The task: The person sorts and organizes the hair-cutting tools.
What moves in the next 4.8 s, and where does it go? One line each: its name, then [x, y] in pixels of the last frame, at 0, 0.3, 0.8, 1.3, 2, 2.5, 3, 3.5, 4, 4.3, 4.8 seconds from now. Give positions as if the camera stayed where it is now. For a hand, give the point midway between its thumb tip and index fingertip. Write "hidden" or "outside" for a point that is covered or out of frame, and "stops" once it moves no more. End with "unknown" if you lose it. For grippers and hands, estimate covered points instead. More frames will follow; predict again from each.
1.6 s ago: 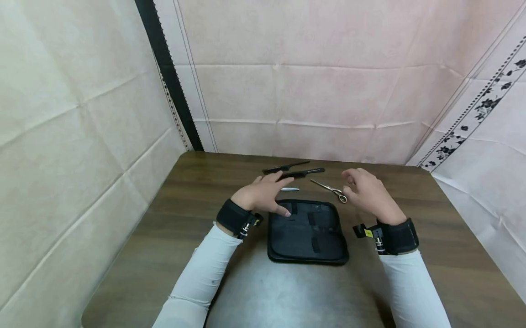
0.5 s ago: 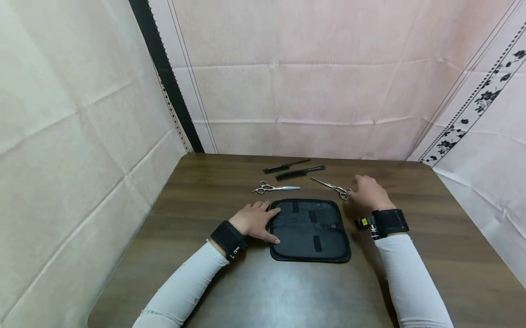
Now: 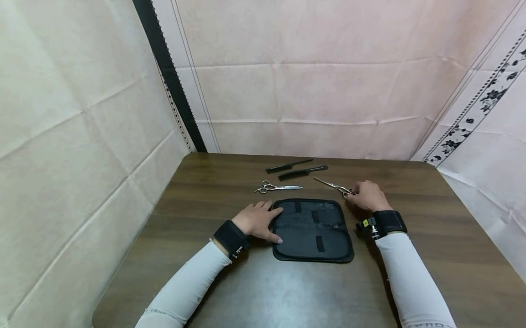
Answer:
silver hair-cutting scissors: [336, 188] [336, 188] [337, 191] [338, 193] [340, 192] [338, 192] [342, 204] [344, 213] stops
right hand: [349, 196] [348, 199] [352, 203] [355, 204] [357, 200] [358, 198] [362, 207] [362, 213] stops

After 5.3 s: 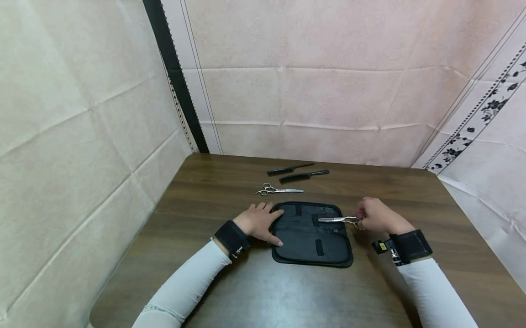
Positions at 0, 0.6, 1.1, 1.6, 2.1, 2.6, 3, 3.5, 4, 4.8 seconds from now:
silver hair-cutting scissors: [341, 220] [337, 220] [332, 220] [330, 220] [328, 220] [325, 220] [323, 220] [322, 219] stops
right hand: [359, 222] [356, 223] [351, 224] [349, 223] [346, 224] [344, 224] [342, 223] [338, 222] stops

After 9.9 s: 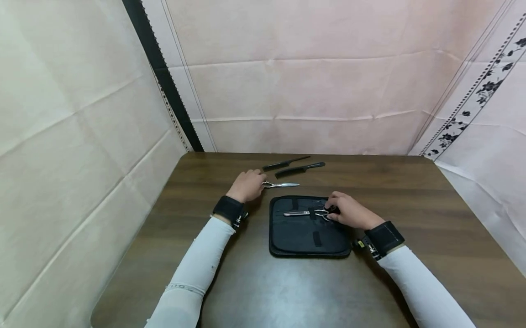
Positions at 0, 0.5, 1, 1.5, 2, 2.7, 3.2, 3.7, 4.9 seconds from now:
silver hair-cutting scissors: [275, 185] [277, 186] [276, 187] [275, 187] [271, 187] [270, 191] [272, 194] [271, 198] [278, 205]
left hand: [263, 183] [261, 184] [260, 187] [259, 188] [253, 187] [249, 184] [250, 187] [252, 191] [259, 200]

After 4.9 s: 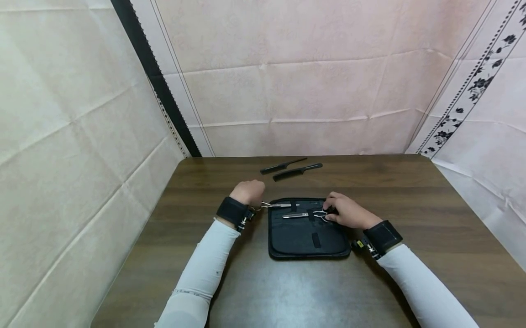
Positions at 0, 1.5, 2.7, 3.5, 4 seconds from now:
silver hair-cutting scissors: [275, 206] [285, 207] [288, 207] stops
left hand: [257, 202] [267, 203] [268, 207] [269, 206] [271, 209]

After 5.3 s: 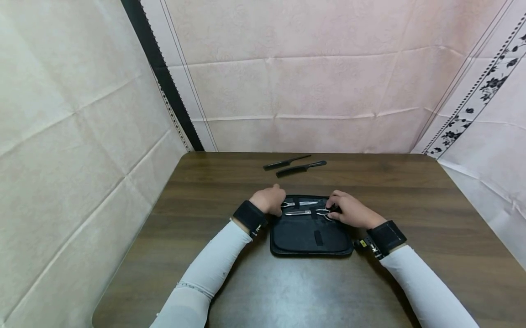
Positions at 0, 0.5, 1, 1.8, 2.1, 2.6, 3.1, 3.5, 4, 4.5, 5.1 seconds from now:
left hand: [278, 208] [278, 206] [281, 206] [285, 205] [286, 204] [287, 204] [287, 203] [287, 203] [287, 203] [288, 204] [287, 220]

